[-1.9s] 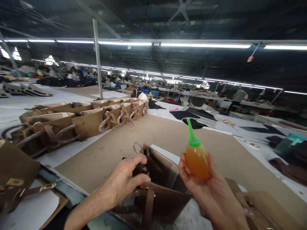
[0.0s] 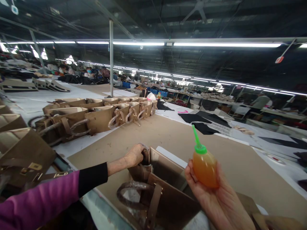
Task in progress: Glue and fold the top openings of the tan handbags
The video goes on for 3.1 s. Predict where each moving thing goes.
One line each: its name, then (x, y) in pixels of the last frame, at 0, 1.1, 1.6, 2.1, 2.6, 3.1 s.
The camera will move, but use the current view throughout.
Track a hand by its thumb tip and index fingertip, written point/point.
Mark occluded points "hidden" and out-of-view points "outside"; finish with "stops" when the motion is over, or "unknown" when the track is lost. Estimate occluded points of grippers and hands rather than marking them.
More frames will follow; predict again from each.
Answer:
amber glue bottle with green nozzle: (205, 168) (202, 166) (201, 165) (224, 197) (227, 201) (216, 192)
tan handbag with wrapped handles: (163, 192) (165, 189) (163, 190) (146, 181) (139, 190) (138, 190)
left hand: (141, 161)/(149, 162) (151, 159)/(148, 156) (149, 154)/(148, 160) (164, 142)/(164, 142) (165, 166)/(165, 165) (164, 168)/(166, 166)
right hand: (211, 162)/(201, 156) (209, 161)/(202, 155) (210, 160)/(201, 155) (237, 188)/(219, 181) (231, 201)/(238, 189) (215, 195)/(221, 182)

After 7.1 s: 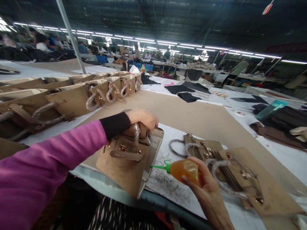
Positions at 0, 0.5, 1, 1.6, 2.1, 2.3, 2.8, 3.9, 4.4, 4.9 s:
amber glue bottle with green nozzle: (184, 171) (189, 160) (175, 156) (172, 164) (170, 169) (170, 171) (167, 178) (165, 186) (167, 188) (165, 192)
tan handbag with wrapped handles: (130, 157) (136, 139) (130, 138) (122, 145) (118, 152) (116, 153) (116, 155) (117, 156) (117, 156) (118, 153)
left hand: (151, 133)/(153, 132) (145, 129)/(150, 130) (140, 139)/(145, 145) (137, 151)/(137, 149) (130, 160)/(134, 155) (129, 160)/(134, 156) (130, 161)/(134, 155) (128, 160)/(132, 155) (129, 161)/(132, 155) (132, 156)/(133, 152)
right hand: (185, 174)/(190, 159) (192, 160)/(195, 152) (173, 156)/(179, 148) (172, 163)/(175, 156) (170, 167)/(173, 160) (170, 168)/(172, 163) (167, 175)/(168, 169) (167, 182)/(167, 176) (168, 182)/(167, 178) (166, 189)/(170, 179)

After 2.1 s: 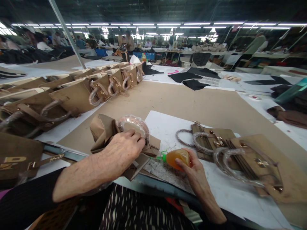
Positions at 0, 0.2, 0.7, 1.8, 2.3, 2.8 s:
amber glue bottle with green nozzle: (177, 159) (178, 161) (174, 168) (173, 177) (175, 178) (174, 182)
right hand: (177, 157)/(181, 151) (178, 158)/(180, 153) (175, 165)/(175, 160) (175, 172)/(175, 166) (176, 173)/(175, 168) (174, 180)/(178, 170)

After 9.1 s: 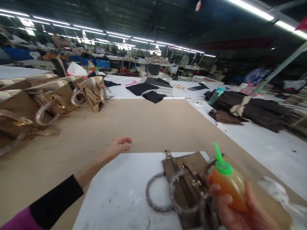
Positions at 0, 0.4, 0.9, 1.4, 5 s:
amber glue bottle with green nozzle: (229, 187) outside hidden hidden hidden
tan handbag with wrapped handles: (257, 198) (257, 198) (270, 221) outside hidden
left hand: (130, 144)/(131, 142) (197, 190)/(196, 191) (236, 211)/(230, 203) outside unknown

